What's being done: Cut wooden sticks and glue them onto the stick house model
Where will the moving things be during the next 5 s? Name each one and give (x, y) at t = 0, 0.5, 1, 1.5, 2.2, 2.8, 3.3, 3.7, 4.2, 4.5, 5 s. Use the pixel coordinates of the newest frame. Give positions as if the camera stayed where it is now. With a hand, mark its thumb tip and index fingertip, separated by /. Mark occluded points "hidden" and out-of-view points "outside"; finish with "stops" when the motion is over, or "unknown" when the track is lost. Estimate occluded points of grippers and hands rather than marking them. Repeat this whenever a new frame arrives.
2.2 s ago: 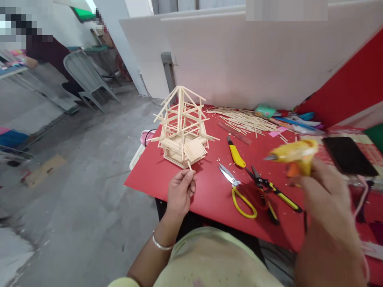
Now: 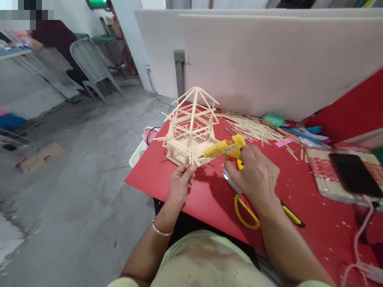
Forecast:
yellow hot glue gun: (226, 148) (224, 148) (221, 146) (217, 146) (217, 146) (217, 146) (217, 146) (218, 148) (221, 150) (221, 151) (224, 153)
right hand: (230, 157)/(238, 148) (227, 158)/(236, 149) (225, 156)/(232, 148) (224, 156)/(229, 145) (224, 155)/(228, 145) (225, 156)/(228, 147) (225, 156)/(228, 147) (227, 157)/(229, 148) (229, 159)/(232, 150) (230, 160)/(233, 151) (232, 163)/(235, 156)

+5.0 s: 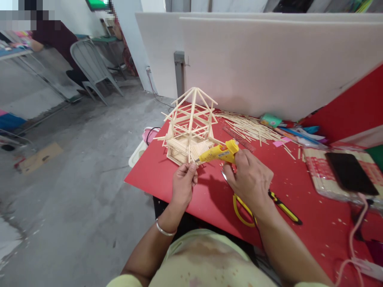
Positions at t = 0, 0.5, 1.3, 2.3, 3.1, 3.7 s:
yellow hot glue gun: (222, 151) (223, 154) (283, 178) (288, 178) stops
left hand: (195, 164)/(193, 171) (195, 165)/(194, 171) (195, 165)/(197, 168) (193, 164)/(195, 171) (193, 164)/(195, 170) (201, 172)/(204, 174)
right hand: (230, 161)/(233, 155) (226, 163)/(234, 156) (282, 182)/(287, 181) (201, 166)/(201, 165) (201, 167)/(201, 165) (216, 176)/(214, 173)

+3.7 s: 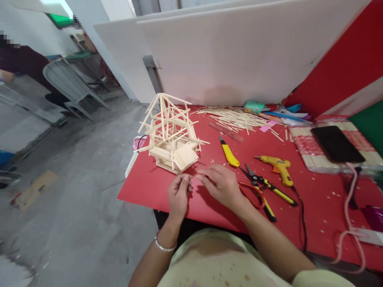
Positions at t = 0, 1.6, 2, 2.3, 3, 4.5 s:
tiny wooden stick piece: hidden hidden hidden (229, 128) (231, 139) (187, 201)
left hand: (187, 176)/(191, 178) (222, 167)/(223, 174) (224, 166)/(225, 173) (221, 166)/(222, 173) (209, 174)/(210, 178) (171, 181)/(190, 189)

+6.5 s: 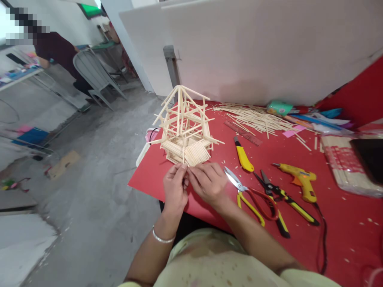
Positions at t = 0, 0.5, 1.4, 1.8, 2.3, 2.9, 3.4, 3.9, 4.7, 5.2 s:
scissors with yellow and red handles: (245, 193) (245, 193) (245, 193) (245, 193) (247, 195) (249, 206) (250, 207) (247, 208) (247, 207) (248, 214)
tiny wooden stick piece: (187, 164) (215, 183) (221, 169) (221, 173) stops
short wooden stick: hidden hidden (264, 135) (243, 170) (225, 183) (228, 186) (230, 189) (227, 189) (227, 187) (230, 189)
left hand: (186, 164)/(185, 171) (211, 181)/(209, 186) (221, 176)/(221, 172) (242, 174)/(241, 171) (231, 187)/(227, 181) (227, 187)/(232, 188) (229, 184)/(231, 189) (230, 192)/(228, 192) (227, 188)/(230, 188) (228, 190)/(233, 190)
right hand: (193, 176)/(189, 170) (220, 183)/(220, 185) (263, 131)/(265, 132) (250, 172)/(244, 172) (258, 210)/(255, 192) (243, 212)/(248, 191) (243, 212)/(242, 198) (243, 213)/(240, 202) (240, 214)/(241, 198) (240, 214)/(241, 208)

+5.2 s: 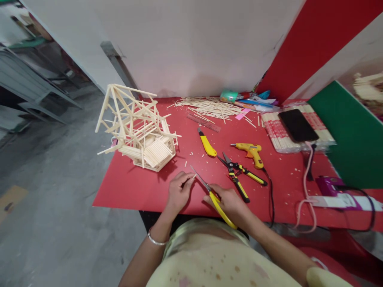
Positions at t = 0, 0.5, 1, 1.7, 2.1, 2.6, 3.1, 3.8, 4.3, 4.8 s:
scissors with yellow and red handles: (212, 194) (211, 194) (201, 179) stops
short wooden stick: (194, 177) (190, 179) (190, 176) (164, 174) (145, 166) (145, 165) (153, 182) (172, 185) (181, 181) (189, 176)
left hand: (192, 178)/(197, 177) (189, 179)/(193, 183) (192, 180)/(192, 180) (156, 179)/(161, 181) (137, 172)/(145, 171) (140, 166)/(146, 172) (154, 186)/(157, 184) (174, 188)/(174, 186) (184, 186)/(182, 186) (191, 181)/(190, 177)
right hand: (206, 197)/(208, 191) (205, 201)/(207, 191) (206, 186)/(206, 176) (173, 183)/(168, 180) (152, 177)/(149, 175) (153, 176)/(148, 172) (166, 191)/(155, 191) (179, 187)/(174, 188) (207, 175)/(208, 175) (238, 184)/(244, 166)

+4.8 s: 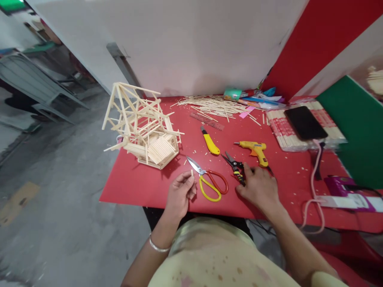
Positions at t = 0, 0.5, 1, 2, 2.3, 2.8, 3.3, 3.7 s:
scissors with yellow and red handles: (205, 176) (205, 176) (205, 176) (208, 177) (216, 190) (206, 187) (208, 189) (205, 192)
black and yellow pruning shears: (239, 169) (230, 180) (207, 184) (245, 174) stops
short wooden stick: (192, 173) (193, 174) (197, 180) (186, 176) (191, 173) (194, 177) (196, 179) (193, 180)
left hand: (194, 177)/(193, 174) (195, 178)/(194, 177) (198, 181)/(198, 180) (187, 179)/(187, 176) (191, 177)/(191, 173) (196, 179)/(198, 179) (196, 181)/(200, 183) (194, 182)/(198, 183)
right hand: (242, 182)/(248, 164) (233, 195)/(228, 175) (214, 196)/(212, 174) (219, 183)/(214, 170) (212, 196)/(219, 173) (207, 191)/(205, 174) (212, 193)/(204, 177) (209, 196)/(202, 179)

